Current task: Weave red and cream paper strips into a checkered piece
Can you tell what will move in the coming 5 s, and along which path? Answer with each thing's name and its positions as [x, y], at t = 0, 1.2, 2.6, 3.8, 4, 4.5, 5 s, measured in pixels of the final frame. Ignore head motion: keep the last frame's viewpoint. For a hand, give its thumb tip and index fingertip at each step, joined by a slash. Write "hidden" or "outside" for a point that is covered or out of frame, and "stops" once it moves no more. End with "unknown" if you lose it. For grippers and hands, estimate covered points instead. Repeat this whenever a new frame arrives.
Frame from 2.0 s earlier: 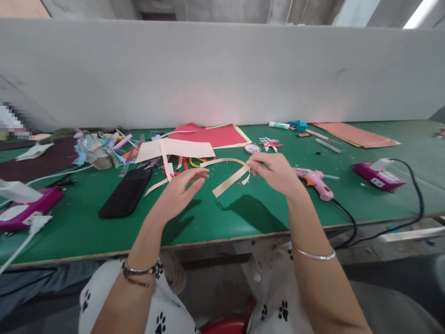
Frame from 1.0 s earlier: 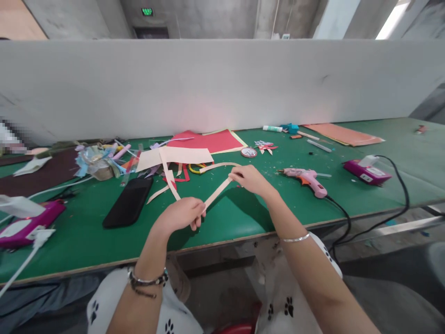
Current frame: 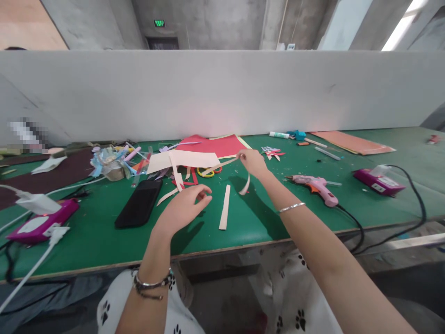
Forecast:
curved cream paper strip: [238, 158] [223, 193] [224, 205] [240, 187] [247, 183] [238, 186] [237, 187]
left hand: [211, 196]/[212, 196] [232, 194]/[231, 196] [231, 190]/[234, 199] [227, 195]/[226, 204] [230, 196]/[231, 202] [224, 188]/[218, 189] [224, 190]/[221, 192]
right hand: [242, 159]/[235, 160] [227, 183]/[224, 177] [236, 180]/[233, 177] [240, 184]/[237, 181] [230, 192]/[235, 199] [232, 185]/[240, 194] [226, 193]/[224, 194]

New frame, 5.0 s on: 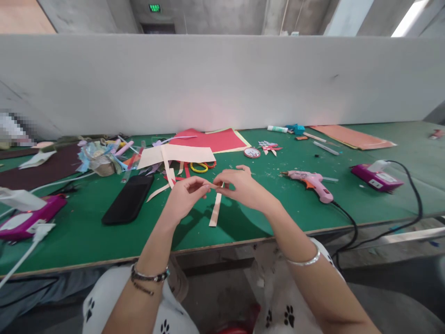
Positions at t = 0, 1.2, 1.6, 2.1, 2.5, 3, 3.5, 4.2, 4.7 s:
curved cream paper strip: [224, 184] [218, 183] [220, 184] [215, 181] [214, 179] [214, 179] [215, 179] [214, 176] [215, 173]
left hand: [213, 186]/[211, 189] [207, 178]/[209, 181] [208, 179]/[211, 181] [207, 179]/[209, 182] [202, 176]/[205, 177] [201, 178]/[206, 177] [202, 177]/[205, 176] [196, 175]/[200, 176] [192, 174]/[196, 174]
right hand: [215, 190]/[214, 190] [213, 186]/[219, 197] [212, 190]/[217, 195] [214, 181]/[214, 192] [216, 179]/[216, 192] [217, 180]/[217, 192] [216, 182]/[218, 191] [225, 181]/[227, 189] [235, 174]/[237, 180]

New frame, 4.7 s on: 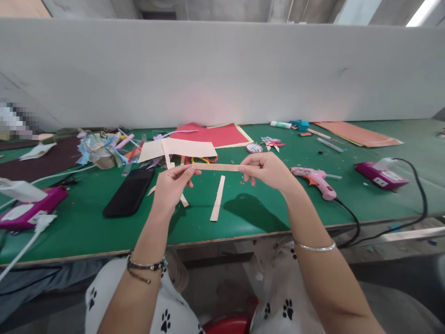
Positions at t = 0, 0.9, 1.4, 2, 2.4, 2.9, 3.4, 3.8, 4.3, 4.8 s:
curved cream paper strip: [218, 167] [219, 162] [218, 161] [216, 160] [215, 171] [210, 172] [213, 180] [213, 180] [210, 174] [208, 175]
left hand: [194, 168]/[199, 168] [189, 167]/[194, 169] [188, 168]/[193, 170] [185, 165]/[189, 168] [196, 169]/[198, 172] [199, 172]/[202, 177] [212, 175]/[212, 184] [213, 181]/[210, 188] [202, 172]/[205, 172] [203, 176]/[208, 179]
right hand: [239, 169]/[241, 174] [248, 159]/[248, 164] [246, 156]/[254, 165] [244, 156]/[253, 166] [222, 175]/[218, 163] [216, 175]/[217, 185] [210, 186]/[216, 196] [214, 182]/[216, 193] [219, 177]/[221, 187] [219, 178]/[220, 188]

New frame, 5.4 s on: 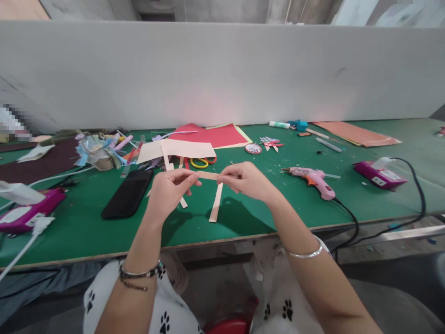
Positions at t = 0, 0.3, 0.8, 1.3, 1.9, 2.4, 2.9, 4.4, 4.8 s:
curved cream paper strip: [207, 175] [207, 176] [208, 171] [210, 165] [209, 162] [209, 163] [208, 174] stops
left hand: [198, 175]/[200, 179] [197, 175]/[198, 180] [188, 171]/[189, 176] [184, 169]/[186, 172] [180, 167]/[183, 171] [180, 167]/[185, 170] [203, 175]/[205, 181] [205, 179]/[210, 178] [206, 178]/[211, 176]
right hand: [218, 179]/[220, 188] [218, 179]/[220, 188] [224, 174]/[226, 183] [234, 164]/[239, 169] [237, 159]/[237, 163] [237, 160]/[238, 164] [211, 174]/[210, 178] [211, 175]/[214, 185] [211, 175]/[213, 185]

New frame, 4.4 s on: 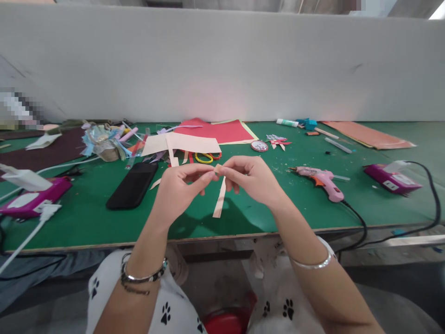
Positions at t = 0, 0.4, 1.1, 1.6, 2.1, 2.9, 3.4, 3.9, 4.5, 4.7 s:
curved cream paper strip: [216, 171] [217, 171] [215, 174] [210, 167] [211, 165] [209, 161] [195, 154] [203, 172] [206, 166] [206, 165]
left hand: [212, 174]/[217, 173] [213, 173]/[218, 172] [213, 174]/[214, 179] [194, 165]/[196, 171] [189, 164]/[191, 170] [180, 162]/[182, 167] [166, 160]/[168, 163] [191, 172]/[191, 179] [175, 163]/[177, 169] [176, 163]/[177, 169]
right hand: [219, 170]/[221, 181] [219, 170]/[220, 181] [217, 175]/[219, 184] [226, 171]/[228, 177] [233, 167]/[236, 175] [242, 161]/[239, 166] [252, 148]/[246, 147] [213, 175]/[218, 185] [234, 167]/[241, 176] [234, 165]/[249, 178]

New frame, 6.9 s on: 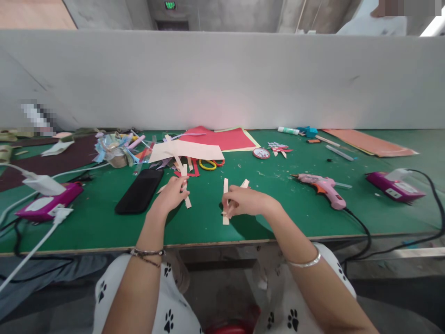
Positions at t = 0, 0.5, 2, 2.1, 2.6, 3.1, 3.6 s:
long cream paper strip: [181, 170] [187, 166] [233, 192] [234, 193] [222, 186] [227, 177] [220, 183]
left hand: [186, 191]/[188, 179] [187, 173]/[189, 158] [206, 167]/[212, 191] [203, 164]/[215, 190] [215, 173]/[223, 189] [223, 188]/[223, 195] [212, 184]/[209, 189]
right hand: [230, 214]/[225, 212] [219, 188]/[218, 190] [249, 160]/[245, 172] [237, 175]/[237, 183] [221, 193]/[230, 193] [220, 189]/[224, 186] [224, 187]/[234, 192]

